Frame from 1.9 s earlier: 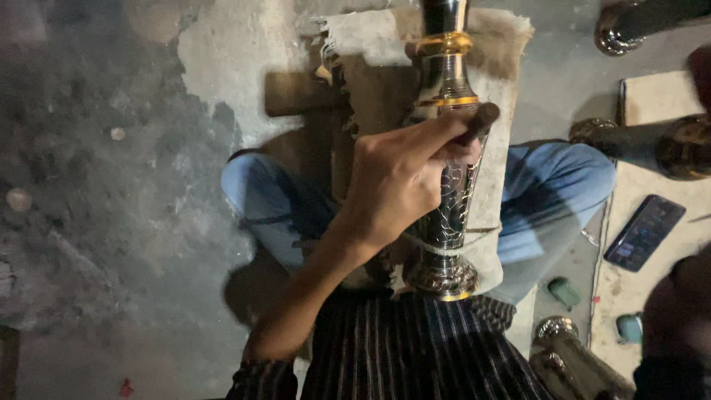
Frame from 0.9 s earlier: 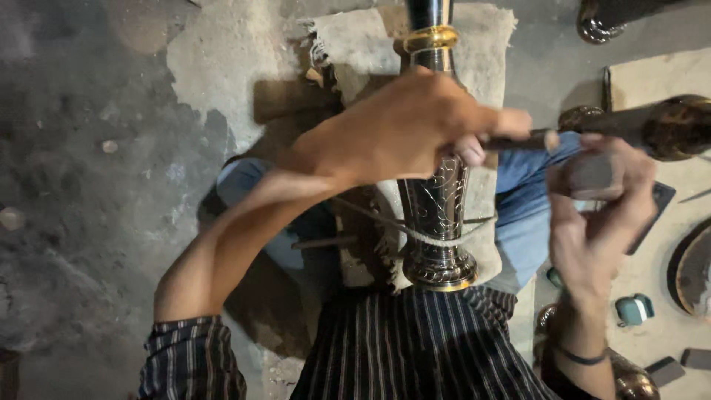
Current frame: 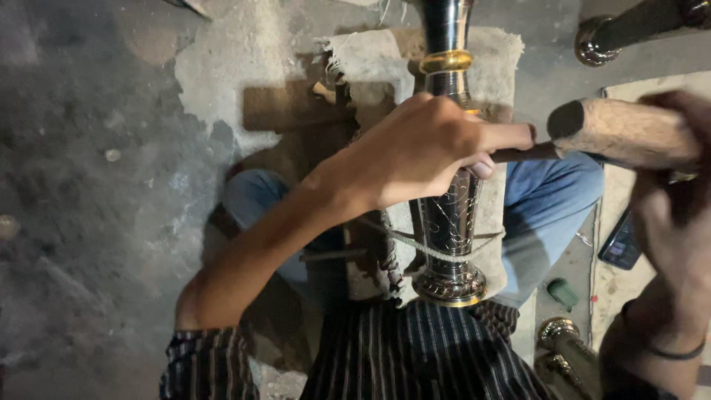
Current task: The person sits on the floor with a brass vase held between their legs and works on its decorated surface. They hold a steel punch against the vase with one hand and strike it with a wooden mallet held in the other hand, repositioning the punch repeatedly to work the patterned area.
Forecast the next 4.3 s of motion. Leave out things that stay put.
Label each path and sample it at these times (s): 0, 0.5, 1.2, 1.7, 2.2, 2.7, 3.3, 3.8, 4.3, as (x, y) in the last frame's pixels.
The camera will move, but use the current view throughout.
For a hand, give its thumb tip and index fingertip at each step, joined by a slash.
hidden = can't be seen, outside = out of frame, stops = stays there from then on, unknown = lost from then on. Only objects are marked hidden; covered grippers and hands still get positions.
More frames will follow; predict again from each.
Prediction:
steel punch: (520, 153) (471, 144) (429, 155) (440, 154) (496, 157) (500, 164) (457, 140) (434, 149) hidden
wooden mallet: (628, 133) (576, 99) (454, 100) (493, 99) (624, 140) (626, 196) (660, 110) (469, 87) (434, 119)
left hand: (469, 150)/(524, 137) (447, 140)/(478, 124) (423, 158)/(437, 153) (433, 157)/(446, 158) (456, 162)/(509, 135) (467, 163)/(503, 167) (451, 161)/(467, 142) (424, 156)/(442, 147) (402, 149)/(410, 142)
right hand: (638, 163)/(649, 141) (648, 108)/(635, 91) (535, 80)/(473, 15) (557, 101)/(526, 52) (635, 158)/(658, 123) (589, 196)/(635, 171) (621, 122)/(635, 80) (580, 122)/(539, 41) (539, 113)/(501, 25)

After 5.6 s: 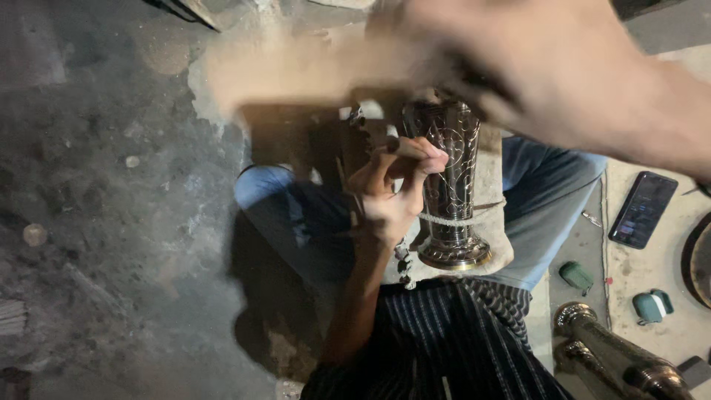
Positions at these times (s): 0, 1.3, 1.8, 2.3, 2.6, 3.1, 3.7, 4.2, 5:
steel punch: (411, 150) (484, 164) (489, 178) (424, 144) (423, 151) (437, 150) (495, 148) (512, 176) (506, 218)
wooden mallet: hidden (574, 155) (608, 195) (619, 116) (535, 28) (457, 85) (610, 104) (632, 173) (630, 247)
left hand: (437, 157)/(430, 155) (463, 162)/(498, 146) (458, 174)/(494, 172) (438, 149)/(434, 131) (436, 158)/(425, 137) (442, 163)/(443, 152) (482, 173)/(496, 144) (474, 165)/(526, 152) (471, 193)/(523, 199)

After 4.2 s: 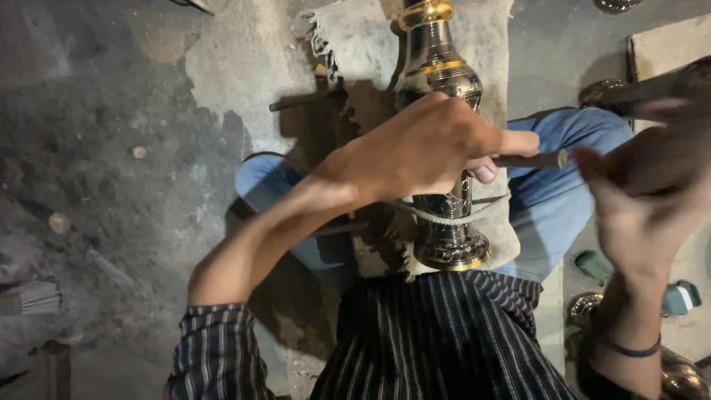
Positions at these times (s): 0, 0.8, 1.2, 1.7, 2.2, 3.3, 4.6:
steel punch: (524, 161) (517, 206) (538, 166) (527, 134) (401, 154) (412, 163) (507, 146)
wooden mallet: (661, 158) (655, 237) (666, 211) (652, 170) (572, 53) (353, 135) (682, 96)
left hand: (484, 150)/(541, 136) (481, 179)/(537, 186) (484, 151)/(548, 154) (497, 152)/(529, 143) (428, 151)/(413, 147) (429, 160)/(430, 158) (478, 158)/(498, 139)
right hand: (581, 157)/(650, 105) (584, 207)/(616, 211) (569, 203)/(647, 184) (572, 186)/(623, 168) (513, 110)/(557, 57) (445, 131)/(385, 87) (643, 163)/(657, 86)

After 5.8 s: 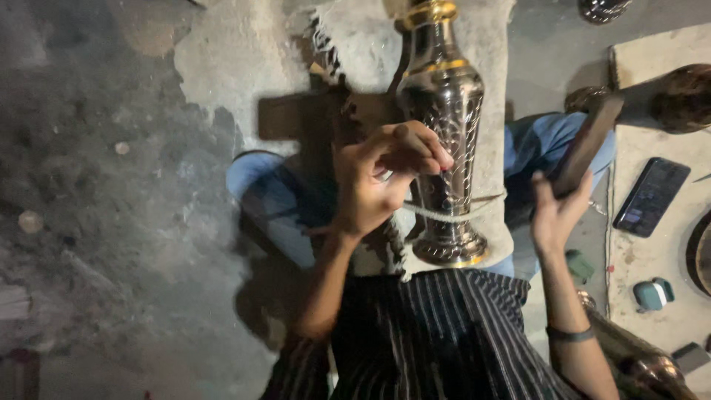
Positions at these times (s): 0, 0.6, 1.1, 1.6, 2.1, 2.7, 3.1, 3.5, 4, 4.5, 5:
steel punch: (420, 147) (416, 156) (426, 159) (426, 162) (424, 167) (422, 173) (411, 168) (412, 158) (443, 140) (431, 149) (438, 161)
wooden mallet: (584, 147) (422, 119) (435, 74) (424, 127) (383, 183) (410, 151) (399, 134) (558, 161) (642, 52) (416, 72) (446, 121)
left hand: (440, 147)/(437, 126) (425, 161)/(430, 166) (438, 158)/(444, 166) (430, 161)/(440, 165) (426, 171)/(437, 174) (416, 173)/(431, 170) (417, 167)/(418, 167) (439, 169)/(430, 156) (443, 154)/(448, 150) (435, 158)/(438, 149) (439, 163)/(440, 156)
right hand: (533, 144)/(571, 129) (498, 108)/(436, 62) (538, 76)/(492, 31) (491, 104)/(422, 62) (472, 112)/(427, 91) (486, 93)/(461, 71) (528, 118)/(469, 71) (525, 139)/(567, 118) (585, 94)/(584, 37) (536, 101)/(477, 53) (538, 107)/(494, 48)

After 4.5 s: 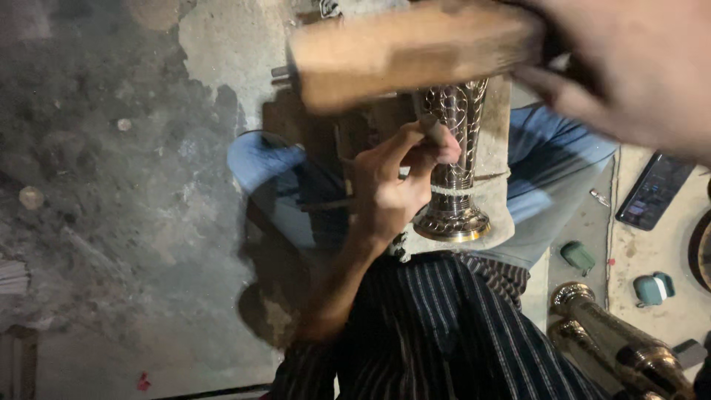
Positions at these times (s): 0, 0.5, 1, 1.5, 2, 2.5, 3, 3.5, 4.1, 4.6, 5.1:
steel punch: (435, 132) (442, 144) (484, 136) (462, 134) (457, 142) (422, 155) (405, 169) (424, 152) (463, 157) (487, 174) (467, 139)
wooden mallet: (422, 53) (451, 102) (583, 77) (609, 80) (563, 55) (438, 106) (408, 118) (438, 99) (538, 115) (610, 159) (571, 140)
left hand: (439, 142)/(442, 132) (443, 148)/(444, 139) (458, 151)/(477, 129) (449, 141)/(468, 127) (448, 152)/(462, 144) (421, 161)/(427, 159) (426, 171)/(420, 170) (434, 158)/(437, 161) (449, 160)/(468, 147) (451, 168)/(472, 165) (455, 147)/(477, 124)
right hand: (544, 86)/(485, 34) (546, 88)/(503, 25) (608, 102)/(604, 96) (607, 108)/(644, 61) (588, 93)/(559, 59) (516, 69)/(468, 39) (509, 62)/(449, 43) (549, 63)/(476, 30) (614, 121)/(572, 69) (601, 165)/(627, 97) (527, 136)/(554, 123)

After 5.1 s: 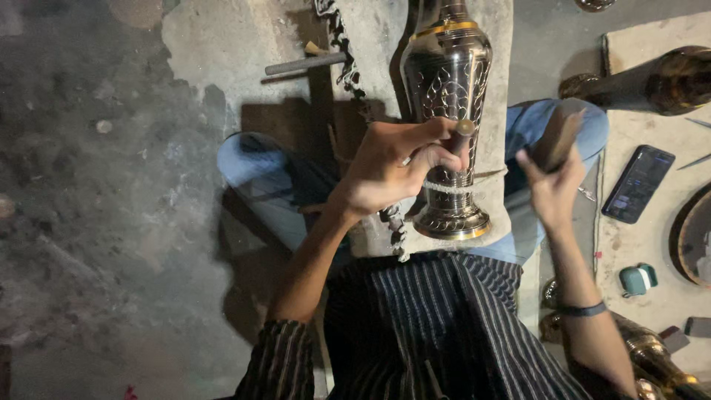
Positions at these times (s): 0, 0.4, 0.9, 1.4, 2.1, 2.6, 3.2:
steel punch: (460, 138) (453, 150) hidden hidden (414, 159) (401, 164) (428, 139)
wooden mallet: (558, 138) (553, 97) (519, 105) (446, 115) (350, 74) (352, 122) (551, 103)
left hand: (448, 146)/(470, 122) (443, 145)/(461, 149) (438, 149)/(453, 152) (431, 164)/(436, 170) (428, 166)/(431, 171) (415, 169)/(405, 167) (443, 157)/(441, 149)
right hand: (516, 135)/(541, 121) (601, 98)/(615, 74) (583, 98)/(570, 44) (534, 102)/(502, 41) (482, 76)/(430, 38) (441, 72)/(395, 57) (518, 146)/(549, 117)

